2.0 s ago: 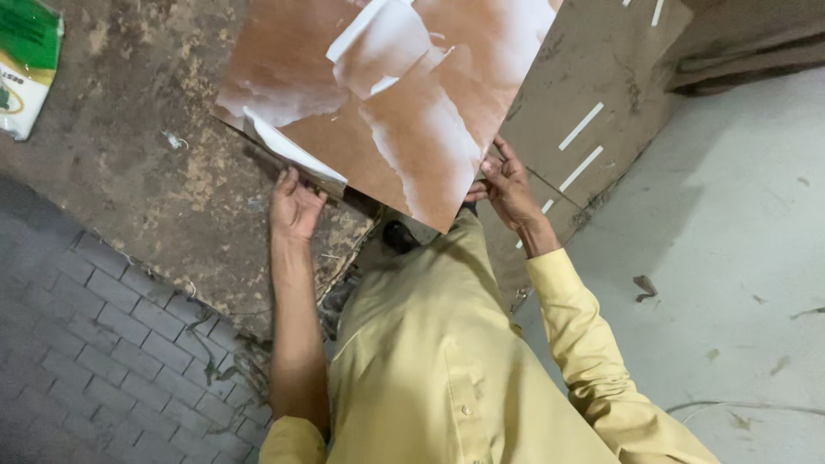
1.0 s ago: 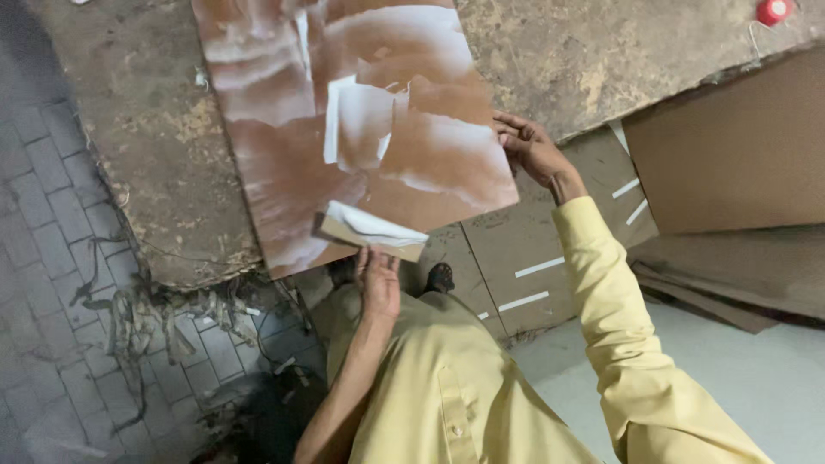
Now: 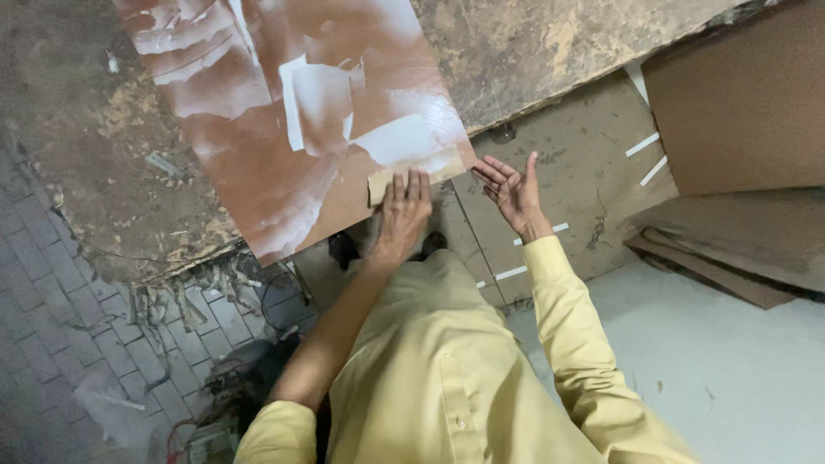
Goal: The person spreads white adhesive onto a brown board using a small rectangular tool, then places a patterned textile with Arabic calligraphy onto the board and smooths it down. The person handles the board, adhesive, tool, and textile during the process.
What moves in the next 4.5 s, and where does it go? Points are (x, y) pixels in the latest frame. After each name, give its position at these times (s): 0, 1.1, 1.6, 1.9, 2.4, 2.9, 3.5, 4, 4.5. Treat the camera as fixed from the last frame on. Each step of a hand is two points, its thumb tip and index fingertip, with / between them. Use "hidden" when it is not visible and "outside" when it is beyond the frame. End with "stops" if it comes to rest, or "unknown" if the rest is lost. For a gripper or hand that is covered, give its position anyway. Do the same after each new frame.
brown rectangular board: (284, 64) (295, 84) (301, 86) (305, 90) (302, 98) (304, 112) (310, 122) (317, 131) (310, 118)
small rectangular spreader card: (415, 174) (419, 189) (389, 206) (325, 135) (334, 162) (314, 208) (301, 259) (287, 267) (310, 261)
left hand: (418, 194)/(422, 166) (415, 198)/(421, 182) (384, 221)/(394, 205) (321, 160)/(332, 147) (323, 175)/(336, 158) (309, 212)/(314, 199) (304, 258)/(312, 246) (291, 275)/(294, 264) (305, 263)/(314, 252)
right hand: (539, 145)/(479, 150) (544, 149)/(480, 156) (515, 161)/(454, 170) (479, 184)/(433, 189) (471, 198)/(416, 193) (445, 209)/(389, 204) (434, 215)/(388, 202) stops

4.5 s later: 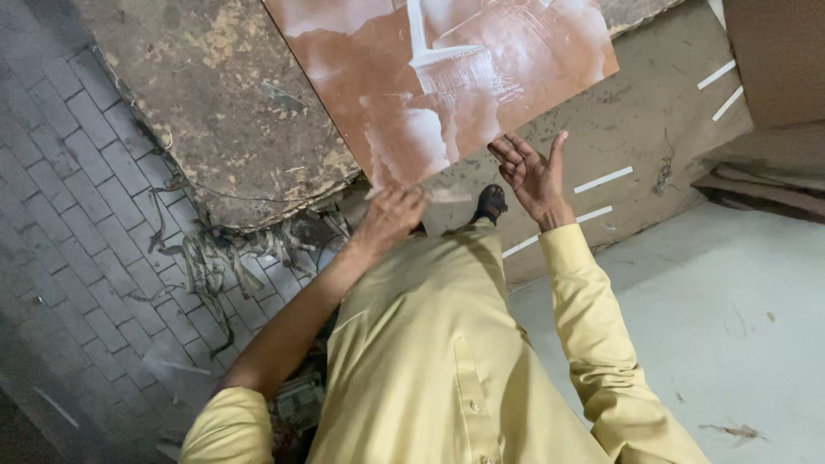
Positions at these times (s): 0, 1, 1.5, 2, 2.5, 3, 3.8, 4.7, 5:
brown rectangular board: (423, 26) outside outside outside outside outside outside outside outside
small rectangular spreader card: (420, 195) outside outside outside outside outside hidden outside outside
left hand: (415, 197)/(424, 184) outside outside outside outside outside outside outside outside
right hand: (571, 130)/(502, 129) (604, 120)/(557, 112) (679, 62)/(612, 87) (676, 57)/(608, 95) (677, 56)/(608, 95) (674, 59)/(604, 96) stops

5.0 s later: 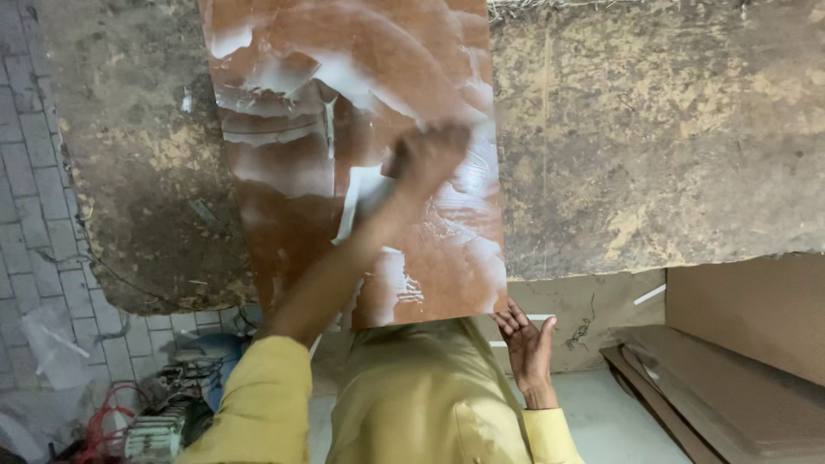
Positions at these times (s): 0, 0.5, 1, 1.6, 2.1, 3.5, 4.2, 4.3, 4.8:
brown rectangular board: (357, 122) (357, 117) (372, 131) (374, 129) (375, 130) (375, 127) (375, 144) (377, 144) (368, 155)
small rectangular spreader card: (436, 133) (396, 187) (235, 13) (329, 227) (348, 211) (263, 78) (361, 247) (374, 279) (354, 138)
left hand: (447, 134)/(446, 129) (385, 206)/(406, 184) (218, 32)/outside (320, 218)/(329, 206) (345, 216)/(360, 200) (252, 92)/(259, 80) (350, 272)/(360, 254) (368, 292)/(380, 276) (340, 143)/(355, 131)
right hand: (556, 318)/(505, 302) (557, 315)/(505, 298) (545, 329)/(518, 303) (535, 331)/(519, 302) (504, 341)/(480, 306) (501, 340)/(482, 303) stops

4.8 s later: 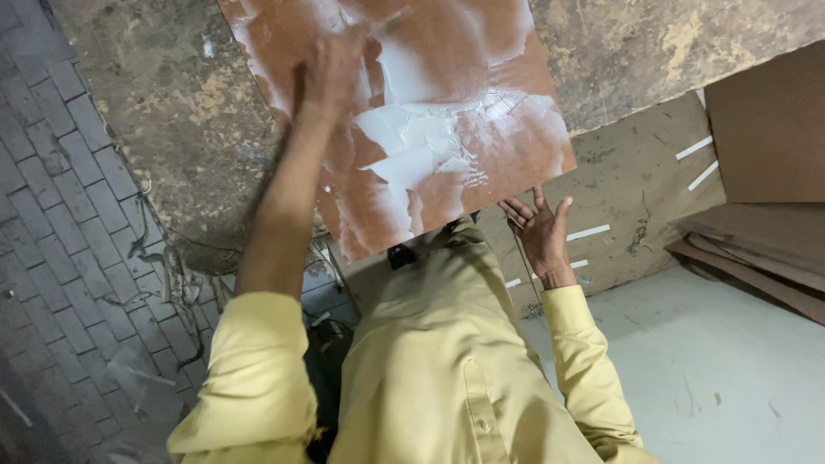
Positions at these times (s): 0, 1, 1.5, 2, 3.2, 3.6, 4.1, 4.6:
brown rectangular board: (387, 58) (393, 71) (391, 55) (397, 81) (394, 85) (388, 85) (395, 83) (392, 78)
small rectangular spreader card: (371, 30) (410, 127) (454, 185) (405, 234) (430, 198) (426, 210) (410, 203) (357, 245)
left hand: (359, 38)/(371, 21) (409, 132)/(429, 117) (451, 177)/(464, 173) (400, 252)/(413, 235) (413, 190)/(439, 192) (400, 195)/(437, 204) (394, 208)/(417, 208) (337, 252)/(361, 246)
right hand: (574, 199)/(535, 183) (572, 204)/(527, 182) (573, 209)/(520, 187) (571, 214)/(518, 186) (415, 277)/(362, 255) (409, 289)/(368, 261) (418, 292)/(378, 258) (435, 289)/(379, 256)

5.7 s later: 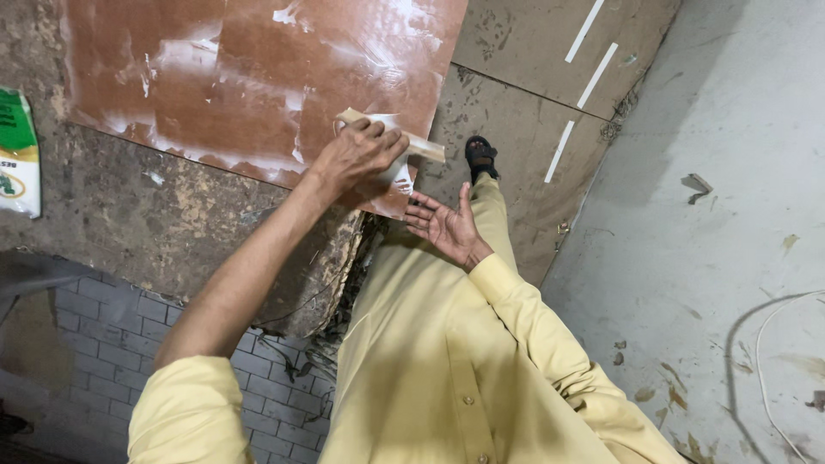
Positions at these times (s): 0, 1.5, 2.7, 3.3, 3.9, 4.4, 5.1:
brown rectangular board: (271, 58) (267, 73) (203, 7) outside outside hidden outside
small rectangular spreader card: (392, 134) (374, 149) (180, 2) outside outside outside outside
left hand: (381, 148)/(399, 135) (375, 162)/(378, 145) outside outside outside outside outside
right hand: (469, 180)/(405, 193) (468, 189)/(404, 205) (312, 145)/(315, 86) (137, 98)/outside unknown

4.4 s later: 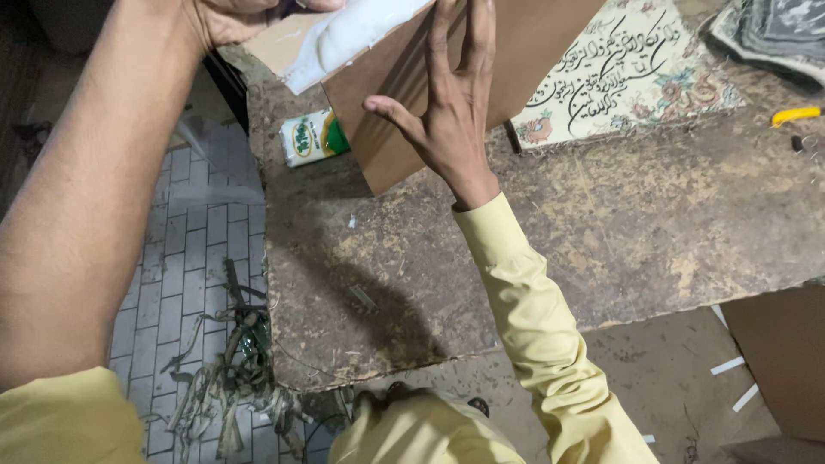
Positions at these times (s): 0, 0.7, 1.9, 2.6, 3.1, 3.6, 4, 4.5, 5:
brown rectangular board: (483, 58) (448, 47) (474, 133) (544, 135) (544, 136) (484, 143) (537, 248) (509, 249) (474, 266)
small rectangular spreader card: (329, 36) (215, 36) (310, 256) (279, 205) stops
left hand: (303, 17)/(301, 27) (195, 34)/(228, 29) (301, 259)/(307, 249) (274, 195)/(278, 189) (274, 199)/(273, 192) (253, 211)/(256, 207) (348, 255)/(378, 257) (383, 206)/(406, 201) (356, 266)/(364, 256)
right hand: (374, 112)/(447, 16) (402, 87)/outside (549, 162)/(570, 116) (609, 177)/(641, 169) (601, 182)/(644, 160) (532, 201)/(589, 150) (611, 387)/(607, 347) (550, 392)/(564, 368) (576, 408)/(578, 385)

